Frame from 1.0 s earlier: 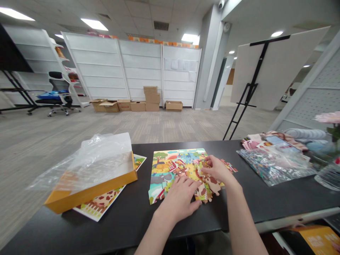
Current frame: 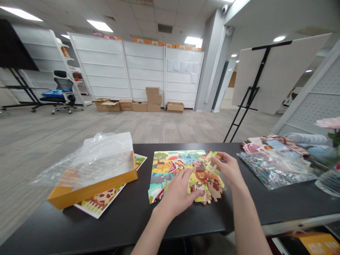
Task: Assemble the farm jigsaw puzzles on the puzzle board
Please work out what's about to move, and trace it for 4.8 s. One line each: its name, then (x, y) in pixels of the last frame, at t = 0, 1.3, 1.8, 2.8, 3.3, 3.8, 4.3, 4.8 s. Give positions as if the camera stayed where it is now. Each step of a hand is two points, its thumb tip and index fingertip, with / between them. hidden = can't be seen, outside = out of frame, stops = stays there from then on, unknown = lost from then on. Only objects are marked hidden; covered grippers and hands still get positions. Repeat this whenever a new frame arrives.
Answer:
green and brown puzzle section: (211, 163) (176, 167) (180, 165) (181, 164) (181, 165) (183, 164) (183, 164) (180, 167)
left hand: (201, 192)/(195, 171) (184, 168)/(177, 163) (183, 167)/(182, 166) (182, 168)/(177, 166) (184, 170)/(180, 165) (185, 172)/(180, 163) (187, 176)/(182, 163) (186, 177)/(176, 158)
right hand: (211, 156)/(213, 154) (181, 164)/(185, 162) (184, 158)/(189, 159) (190, 155)/(190, 155) (185, 161)/(187, 159) (189, 158)/(188, 157) (189, 158)/(189, 158) (183, 164)/(184, 164)

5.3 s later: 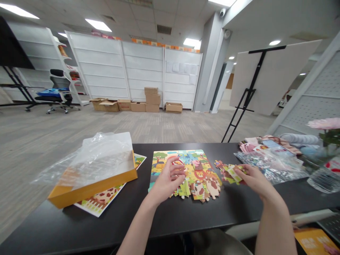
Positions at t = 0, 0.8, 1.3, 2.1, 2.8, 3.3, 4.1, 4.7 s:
green and brown puzzle section: (233, 174) (236, 179) stops
pink pig puzzle corner section: (197, 165) (197, 165) (197, 165) (197, 165) (201, 164) (191, 165) (179, 165) (175, 161)
left hand: (188, 176)/(180, 160) (179, 170)/(175, 159) (177, 170)/(173, 159) (179, 174)/(180, 169) (199, 204)/(196, 189) (188, 175)/(184, 164) (176, 167)/(171, 161) (178, 173)/(176, 166)
right hand: (233, 169)/(236, 169) (242, 174)/(243, 176) (240, 171)/(241, 172) (214, 164)/(214, 163) (201, 169)/(202, 163) (194, 164)/(195, 162) (188, 157)/(187, 160) (181, 158)/(183, 158)

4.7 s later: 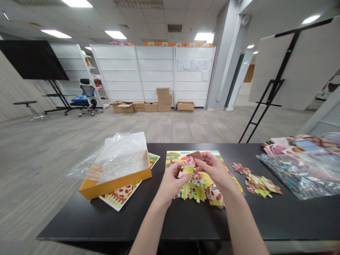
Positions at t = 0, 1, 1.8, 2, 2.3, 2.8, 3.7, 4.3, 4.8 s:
pink pig puzzle corner section: (190, 163) (194, 166) (185, 170) (184, 169) (181, 169) (186, 168) (194, 167) stops
left hand: (192, 176)/(190, 167) (187, 174)/(181, 163) (183, 167)/(178, 162) (183, 167)/(177, 163) (180, 164)/(175, 160) (177, 163)/(178, 161) (190, 176)/(185, 160) (189, 172)/(188, 164) (188, 170)/(186, 165)
right hand: (195, 160)/(197, 159) (204, 157)/(202, 154) (192, 166)/(194, 160) (191, 168)/(191, 163) (189, 170)/(190, 168) (187, 170)/(189, 169) (198, 157)/(196, 157) (199, 157)/(199, 152) (201, 156)/(201, 153)

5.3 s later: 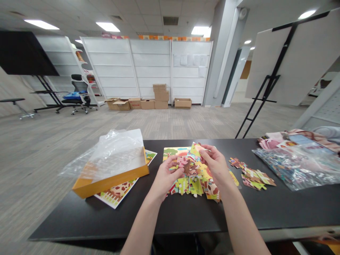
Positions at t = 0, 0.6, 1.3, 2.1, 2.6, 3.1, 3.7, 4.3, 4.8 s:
pink pig puzzle corner section: (191, 160) (191, 163) (187, 165) (183, 167) (161, 154) (162, 162) (171, 184) (175, 184) (176, 185)
large cow puzzle section: (205, 186) (205, 186) (205, 186) (205, 186) (212, 184) (214, 184) (218, 182) (221, 182) (229, 191)
left hand: (188, 168)/(182, 159) (188, 167)/(184, 163) (188, 168)/(185, 167) (185, 166)/(183, 172) (160, 157)/(161, 159) (162, 162)/(162, 167) (167, 177)/(166, 184) (182, 190)/(181, 172) (182, 193)/(183, 175)
right hand: (200, 150)/(200, 147) (196, 153)/(195, 149) (190, 157)/(192, 153) (186, 162)/(185, 157) (168, 189)/(167, 183) (179, 189)/(177, 186) (189, 186)/(185, 180) (191, 185)/(186, 182) (211, 179)/(205, 175)

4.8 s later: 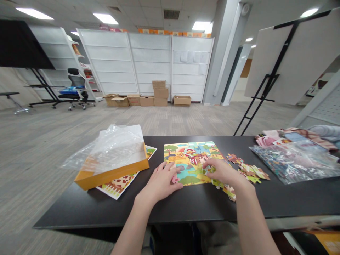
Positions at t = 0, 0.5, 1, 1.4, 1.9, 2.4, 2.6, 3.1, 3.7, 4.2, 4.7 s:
pink pig puzzle corner section: (175, 178) (175, 178) (173, 177) (172, 176) (171, 176) (171, 176) (167, 176) stops
large cow puzzle section: (226, 183) (236, 181) stops
red barn puzzle piece: (190, 153) (192, 154) (194, 156) (203, 156) (207, 158) (207, 158) (207, 158) (207, 158) (204, 157) (193, 155) (205, 159)
left hand: (181, 186)/(182, 169) (185, 184)/(184, 170) (187, 183)/(186, 168) (182, 181)/(179, 160) (169, 185)/(171, 168) (168, 185)/(170, 170) (165, 184)/(168, 170) (164, 184)/(167, 168) (174, 177)/(172, 162) (187, 162)/(189, 155) (182, 154)/(185, 147)
right hand: (209, 174)/(203, 170) (193, 159)/(189, 156) (199, 160)/(190, 159) (200, 161)/(194, 158) (175, 185)/(171, 176) (176, 184)/(172, 180) (173, 185)/(169, 180) (188, 169)/(185, 162) (203, 155)/(205, 151) (193, 153)/(195, 150) (201, 149)/(202, 148)

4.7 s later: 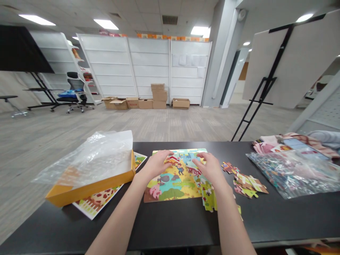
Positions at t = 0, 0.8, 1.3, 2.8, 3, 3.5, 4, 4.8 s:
red roof puzzle piece: (172, 161) (174, 164) (177, 165) (183, 171) (183, 171) (177, 171) stops
left hand: (172, 162)/(176, 155) (170, 167)/(177, 157) (172, 169)/(178, 158) (186, 178)/(189, 166) (185, 175)/(187, 168) (173, 154)/(174, 153) stops
right hand: (193, 158)/(195, 156) (191, 160)/(192, 158) (190, 161)/(192, 160) (193, 167)/(188, 163) (191, 167)/(187, 161) (189, 165)/(188, 161) (190, 165)/(188, 163) (193, 165)/(192, 164)

